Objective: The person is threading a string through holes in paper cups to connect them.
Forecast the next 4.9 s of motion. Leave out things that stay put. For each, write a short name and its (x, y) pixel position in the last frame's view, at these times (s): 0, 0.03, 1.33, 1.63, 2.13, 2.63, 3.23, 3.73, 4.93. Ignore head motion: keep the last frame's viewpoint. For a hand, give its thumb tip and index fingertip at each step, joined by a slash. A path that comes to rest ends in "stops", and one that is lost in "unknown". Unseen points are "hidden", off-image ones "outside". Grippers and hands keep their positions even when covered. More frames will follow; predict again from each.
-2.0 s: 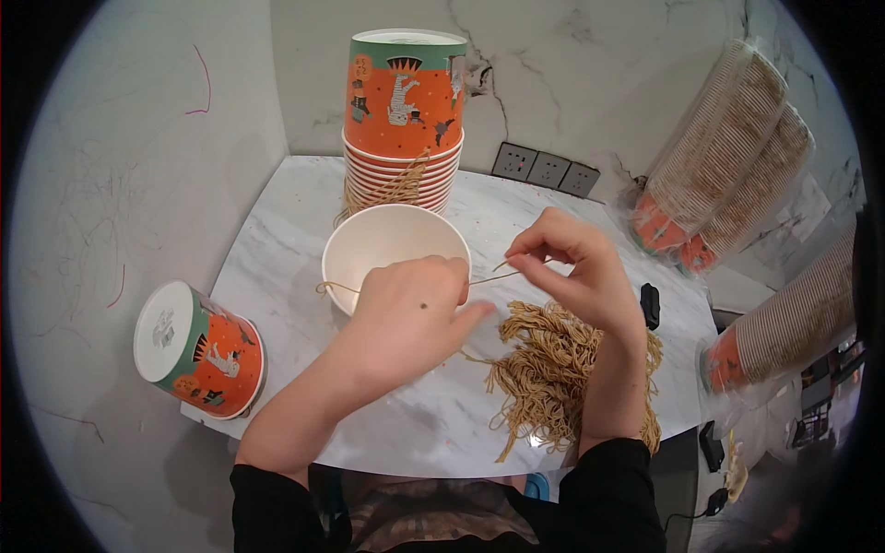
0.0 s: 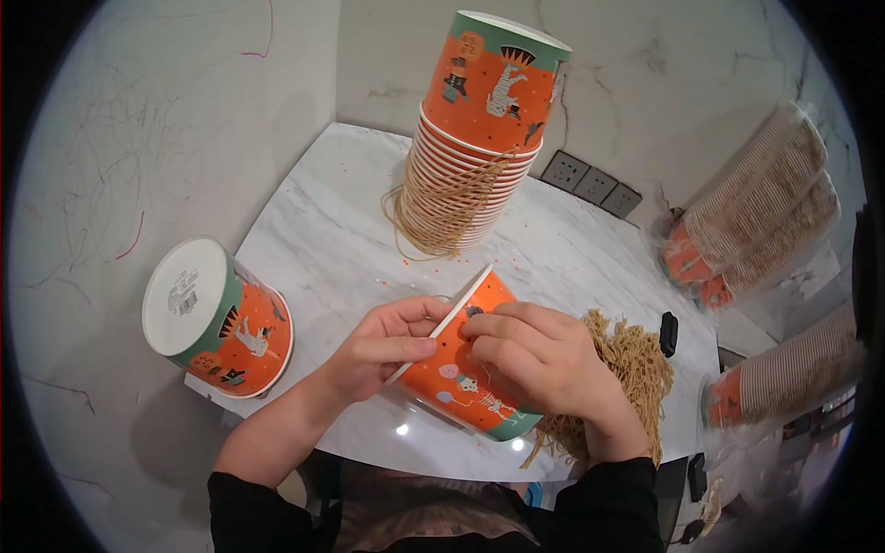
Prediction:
orange and green paper cup: (463, 366) (464, 367) (468, 369) (466, 371) (460, 373) (473, 370) (483, 449) (542, 443) (490, 410)
piece of tan twine: (484, 373) (486, 374) (488, 370) (490, 372) (490, 380) (496, 357) (541, 359) hidden (439, 420)
left hand: (427, 345)/(463, 317) (429, 345)/(465, 319) (449, 340)/(464, 330) (452, 347)/(476, 328) (451, 346)/(471, 337) (430, 339)/(437, 333) (520, 333)/(527, 327) (550, 333)/(542, 317) (453, 298)/(450, 288)
right hand: (475, 359)/(479, 348) (479, 358)/(482, 347) (501, 353)/(488, 333) (501, 361)/(484, 333) (498, 366)/(478, 338) (534, 336)/(515, 319) (530, 375)/(542, 336) (559, 354)/(556, 333) (507, 323)/(503, 313)

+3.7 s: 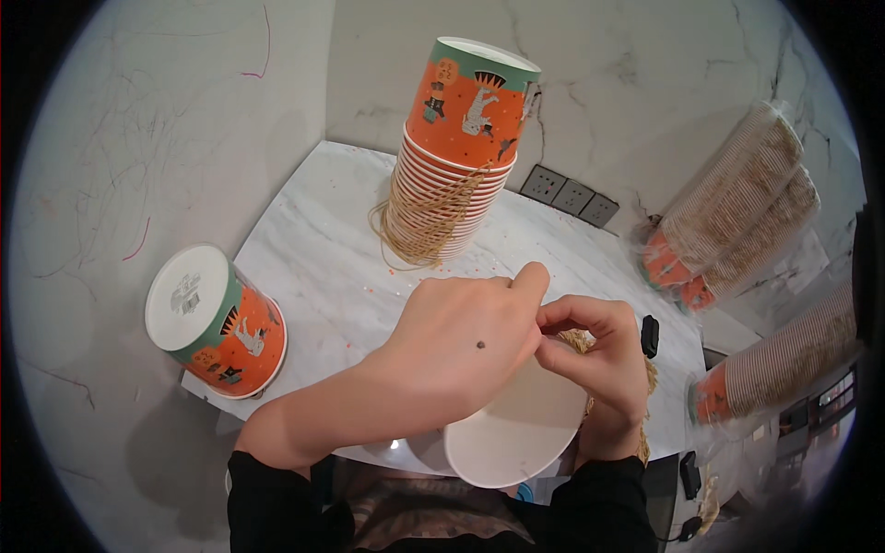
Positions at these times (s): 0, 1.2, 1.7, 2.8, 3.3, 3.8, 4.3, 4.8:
orange and green paper cup: (517, 422) (469, 400) (467, 401) (467, 394) (469, 393) (469, 381) (470, 380) (470, 369)
piece of tan twine: hidden (424, 411) (426, 402) (433, 389) (432, 383) (433, 374) (438, 369) (438, 358)
left hand: (521, 323)/(513, 309) (434, 298)/(431, 289) (451, 297)/(442, 287) (464, 303)/(469, 299) (472, 295)/(465, 295) (482, 289)/(478, 286) (487, 285)/(480, 278) (491, 271)/(489, 266)
right hand: (532, 344)/(529, 326) (485, 321)/(481, 311) (490, 302)/(485, 302) (492, 313)/(498, 302) (476, 319)/(491, 309) (494, 302)/(500, 290) (498, 289)/(500, 286) (502, 275)/(503, 279)

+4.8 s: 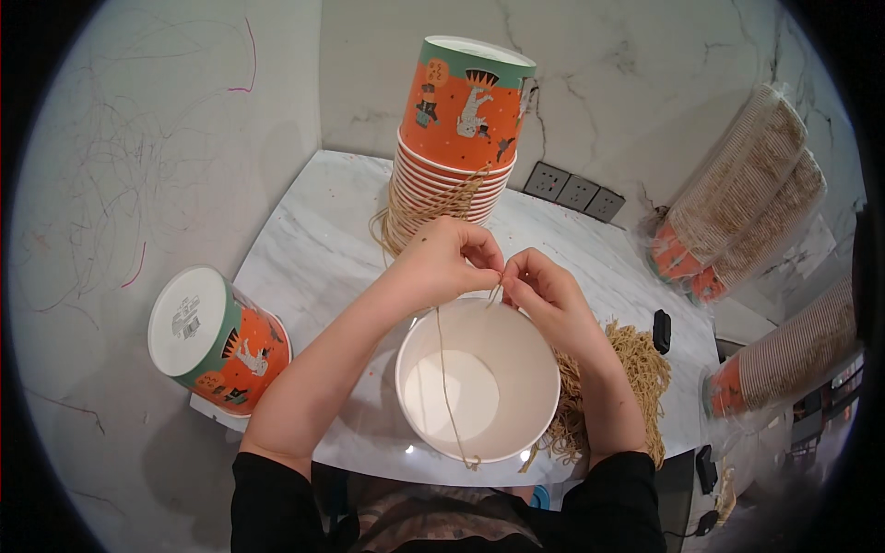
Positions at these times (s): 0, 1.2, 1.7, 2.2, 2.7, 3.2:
orange and green paper cup: (477, 380) (451, 382) (453, 377) (457, 369) stops
piece of tan twine: (444, 371) (411, 364) (413, 365) (417, 363) stops
left hand: (494, 278)/(492, 274) (494, 277)/(499, 270) (490, 274)/(488, 265) (481, 270)/(475, 263) (477, 285)/(472, 278) (477, 276)/(468, 276)
right hand: (505, 282)/(507, 286) (509, 276)/(504, 281) (502, 273)/(498, 282) (497, 279)/(491, 277) (496, 280)/(493, 281) (485, 294)/(492, 285)

